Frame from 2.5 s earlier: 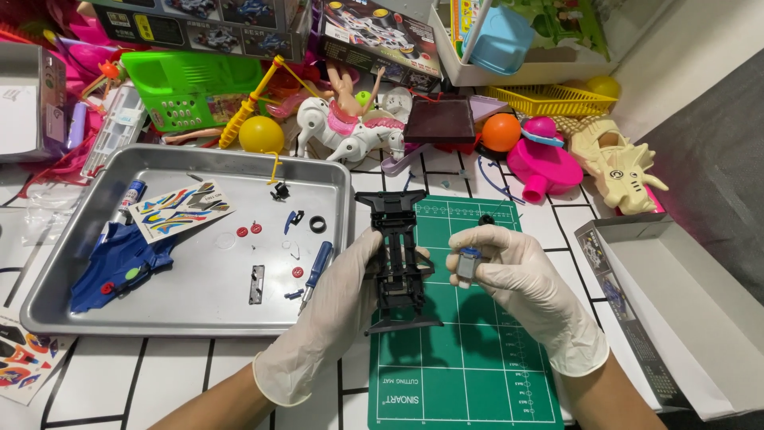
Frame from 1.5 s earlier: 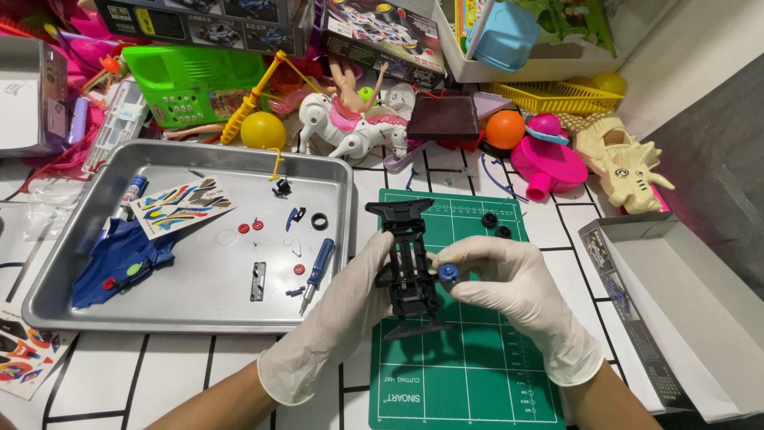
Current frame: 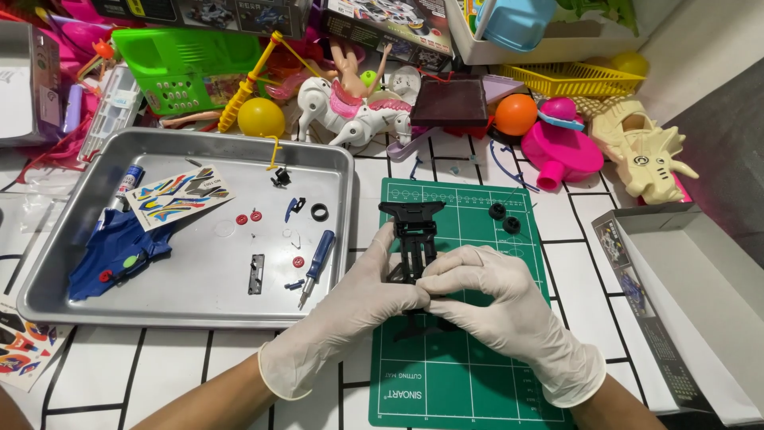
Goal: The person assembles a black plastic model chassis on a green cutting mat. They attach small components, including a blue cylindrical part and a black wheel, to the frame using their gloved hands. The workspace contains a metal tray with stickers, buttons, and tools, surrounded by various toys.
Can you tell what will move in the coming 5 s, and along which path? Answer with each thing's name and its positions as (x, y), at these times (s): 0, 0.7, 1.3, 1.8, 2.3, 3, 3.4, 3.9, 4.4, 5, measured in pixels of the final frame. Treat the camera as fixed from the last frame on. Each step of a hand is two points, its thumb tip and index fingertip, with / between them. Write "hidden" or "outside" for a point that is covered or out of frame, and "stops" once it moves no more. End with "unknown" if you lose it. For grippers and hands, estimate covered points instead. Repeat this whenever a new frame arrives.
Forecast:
left hand: (424, 302)/(414, 217) (422, 303)/(400, 224) (425, 294)/(397, 219) (425, 302)/(425, 225) (432, 289)/(423, 216) (448, 292)/(424, 214) (450, 291)/(422, 214) (446, 292)/(418, 211) (438, 290)/(413, 210) (438, 280)/(437, 220)
right hand: (425, 308)/(424, 288) (423, 312)/(424, 295) (463, 269)/(452, 255) (444, 293)/(447, 273) (449, 289)/(444, 276) (440, 283)/(437, 277) (441, 278)/(438, 278) (440, 275)/(436, 275) (456, 265)/(446, 252) (441, 268)/(442, 236)

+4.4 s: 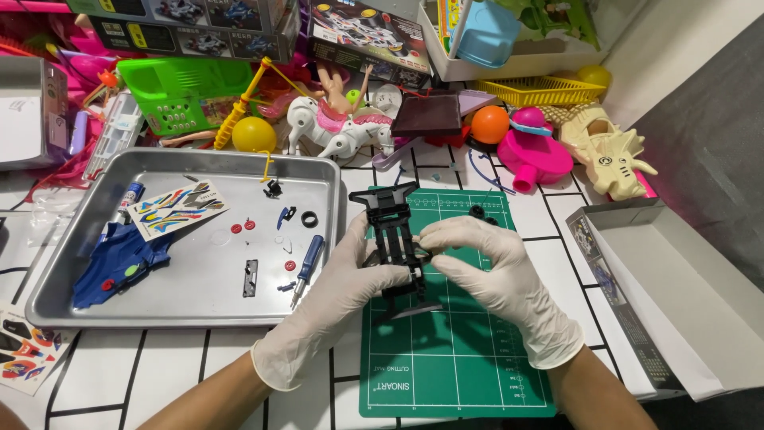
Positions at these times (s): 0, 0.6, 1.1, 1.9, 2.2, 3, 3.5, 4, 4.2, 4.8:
black plastic model car chassis: (395, 248) (403, 258) (428, 234) (432, 241) stops
small silver motor with blue cap: hidden (411, 285) (426, 255) (429, 260) (429, 261) (429, 261) (429, 261) (429, 261) (429, 261) hidden
small light green gear: (131, 270) (131, 270) (131, 270) hidden hidden hidden hidden hidden hidden (443, 256)
blue model car body shell: (119, 263) (119, 263) (119, 263) (119, 263) (118, 264) (144, 269) (138, 262) stops
left hand: (415, 279)/(392, 211) (415, 271)/(414, 218) (328, 217)/(342, 190) (125, 242)/(124, 210) (125, 280)/(124, 266) (157, 257)/(162, 252) (299, 225)/(312, 209) (447, 248)/(461, 234) (433, 244)/(455, 231) (434, 261)/(449, 238)
right hand: (430, 256)/(419, 244) (420, 263)/(421, 235) (444, 241)/(444, 216) (448, 248)/(441, 236) (447, 244)/(444, 236) (451, 239)/(447, 232) (495, 208)/(490, 196) (494, 204)/(484, 197) (508, 202)/(502, 189) (495, 226)/(496, 200)

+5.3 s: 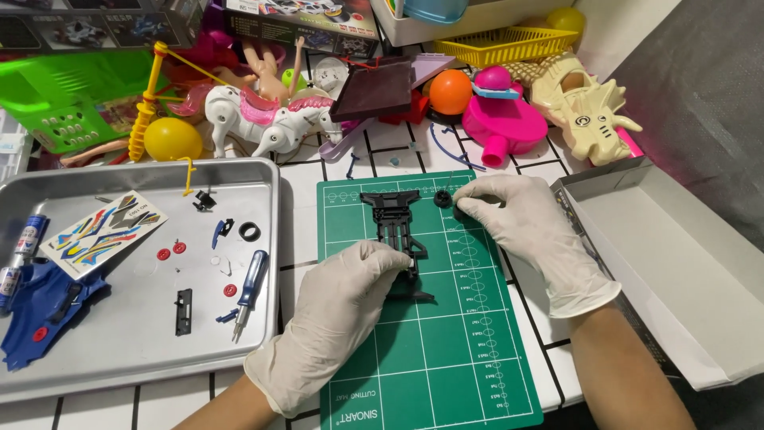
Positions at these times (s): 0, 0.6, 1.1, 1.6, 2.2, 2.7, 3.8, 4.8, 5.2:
black wheel with metal axle: (460, 213) (457, 251) (444, 264) (442, 252) (442, 267) (441, 278) (432, 282) stops
left hand: (399, 268)/(408, 261) (398, 254)/(408, 246) (401, 255)/(404, 247) (412, 264)/(409, 242) (406, 274)/(403, 252) (418, 282)/(415, 259) (414, 277)/(406, 249) (413, 276)/(402, 262) (413, 273)/(403, 261)
right hand: (460, 206)/(454, 200) (427, 263)/(417, 261) (412, 269)/(412, 266) (419, 263)/(432, 271) (463, 236)/(434, 241) (451, 265)/(441, 265) (446, 267)/(438, 272) (449, 262)/(435, 269) (461, 270)/(436, 274)

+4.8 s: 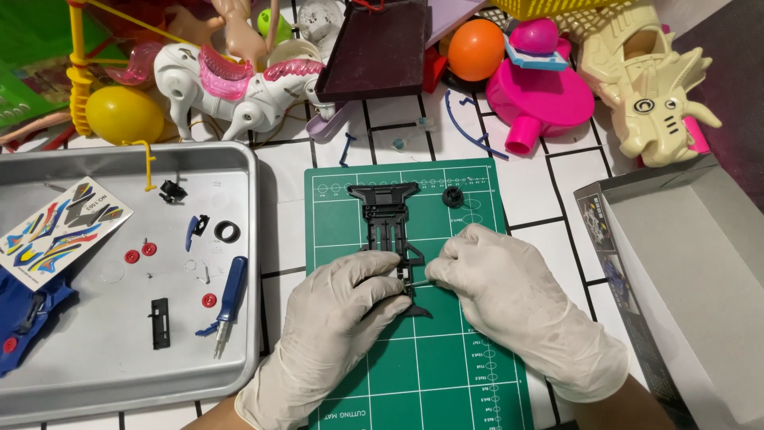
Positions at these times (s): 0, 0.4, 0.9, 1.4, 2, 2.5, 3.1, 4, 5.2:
black plastic model car chassis: (388, 242) (387, 243) (388, 241) (389, 243) (385, 244) (387, 252) (382, 244) (362, 252) (361, 252)
black wheel with metal axle: (427, 282) (427, 284) (428, 281) (424, 283) (461, 284) (461, 289) (464, 277) (449, 274) (442, 275)
left hand: (409, 297)/(398, 282) (409, 294)/(399, 283) (404, 294)/(395, 284) (402, 291)/(395, 286) (400, 300)/(389, 273) (382, 280)/(365, 226) (385, 290)/(350, 218) (371, 272)/(370, 234) (374, 282)/(371, 231)
right hand: (453, 273)/(436, 279) (465, 280)/(436, 282) (459, 275)/(430, 278) (461, 281)/(429, 280) (446, 304)/(428, 269) (443, 297)/(431, 278) (439, 279)/(435, 277) (446, 293)/(438, 262) (448, 288)/(438, 263)

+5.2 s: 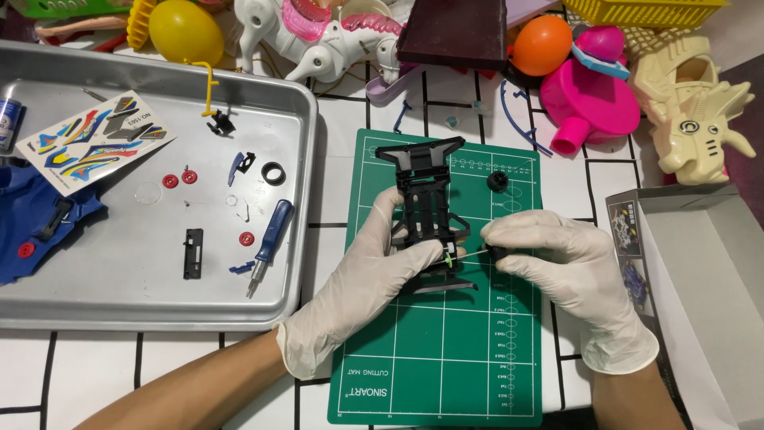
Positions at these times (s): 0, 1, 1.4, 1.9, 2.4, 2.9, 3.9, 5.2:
black plastic model car chassis: (426, 216) (430, 217) (430, 217) (439, 215) stops
small light green gear: (449, 259) (449, 260) (449, 260) (461, 259) (465, 255) stops
left hand: (443, 245)/(436, 199) (443, 245)/(434, 195) (443, 244)/(435, 196) (445, 244)/(444, 201) (441, 243)/(438, 199) (444, 245)/(439, 198) (445, 246)/(443, 203) (444, 247)/(444, 212)
right hand: (499, 267)/(494, 241) (485, 268)/(480, 240) (479, 272)/(478, 241) (484, 271)/(486, 242) (493, 260)/(493, 235) (491, 265)/(490, 238) stops

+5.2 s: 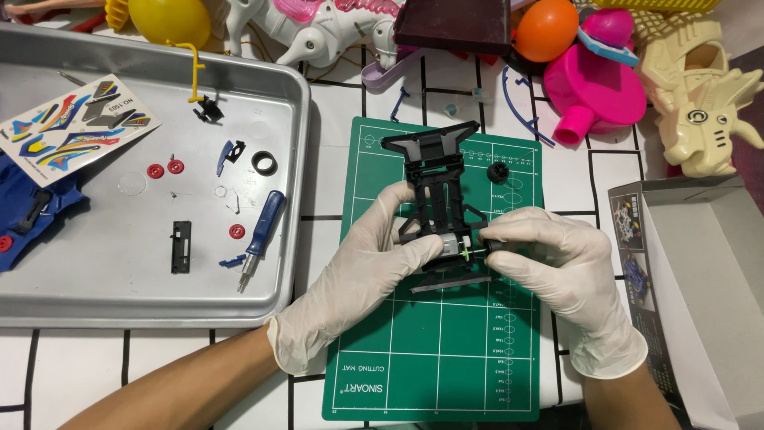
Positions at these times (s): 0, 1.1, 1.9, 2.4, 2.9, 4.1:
right hand: (490, 263)/(488, 236) (484, 267)/(483, 238) (483, 269)/(482, 237) (487, 271)/(495, 235) (477, 278)/(477, 239) (482, 274)/(485, 230)

